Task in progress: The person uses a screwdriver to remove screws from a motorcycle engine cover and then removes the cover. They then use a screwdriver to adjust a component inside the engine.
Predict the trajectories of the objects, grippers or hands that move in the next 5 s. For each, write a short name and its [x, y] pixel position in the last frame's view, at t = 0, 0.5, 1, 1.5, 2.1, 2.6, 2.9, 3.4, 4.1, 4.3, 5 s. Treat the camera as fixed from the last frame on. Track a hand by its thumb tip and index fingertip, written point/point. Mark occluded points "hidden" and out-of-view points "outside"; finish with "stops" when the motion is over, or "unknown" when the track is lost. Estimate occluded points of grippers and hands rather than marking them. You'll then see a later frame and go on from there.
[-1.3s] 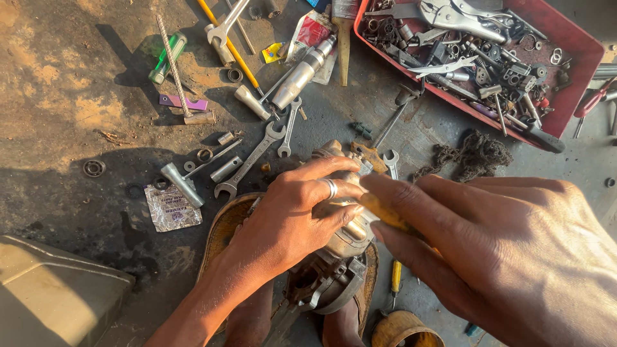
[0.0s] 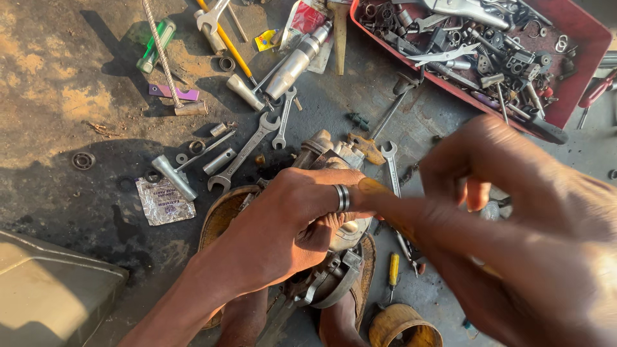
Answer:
yellow T-handle screwdriver: [388, 207] [393, 210] [392, 205] [394, 202] [390, 204] [401, 207] [401, 209] [405, 207] [396, 210] [395, 212] [401, 217]
left hand: [342, 220]/[374, 202] [334, 212]/[371, 197] [341, 216]/[376, 202] [358, 216]/[377, 196] [353, 213]/[378, 203] [351, 208]/[386, 196] [360, 214]/[378, 197] [342, 199]/[353, 184] [353, 203]/[356, 186] [355, 215]/[371, 203] [344, 205]/[374, 194]
right hand: [424, 258]/[391, 201] [422, 238]/[401, 184] [417, 266]/[382, 237] [407, 265]/[379, 197] [423, 256]/[372, 226] [415, 232]/[378, 206] [436, 251]/[385, 184] [465, 287]/[398, 198] [389, 276]/[401, 144] [421, 258]/[386, 174] [422, 251]/[425, 150]

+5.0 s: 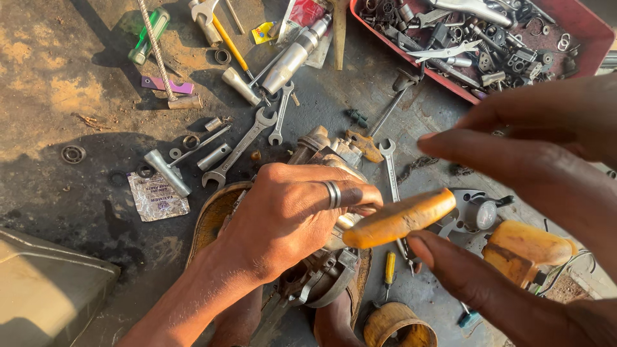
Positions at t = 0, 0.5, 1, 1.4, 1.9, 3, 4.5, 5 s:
yellow T-handle screwdriver: [398, 218] [395, 207] [391, 203] [399, 210] [400, 205] [404, 217] [403, 230] [396, 232]
left hand: [340, 204]/[371, 193] [362, 210]/[360, 192] [343, 219]/[392, 192] [349, 206]/[370, 188] [338, 211]/[376, 200] [365, 214]/[370, 199] [353, 206]/[370, 192] [346, 199]/[353, 186]
right hand: [419, 252]/[424, 150] [368, 291]/[372, 212] [379, 266]/[357, 225] [421, 267]/[423, 178] [433, 271]/[377, 231] [402, 264]/[392, 182] [398, 293]/[379, 176] [430, 248]/[397, 206]

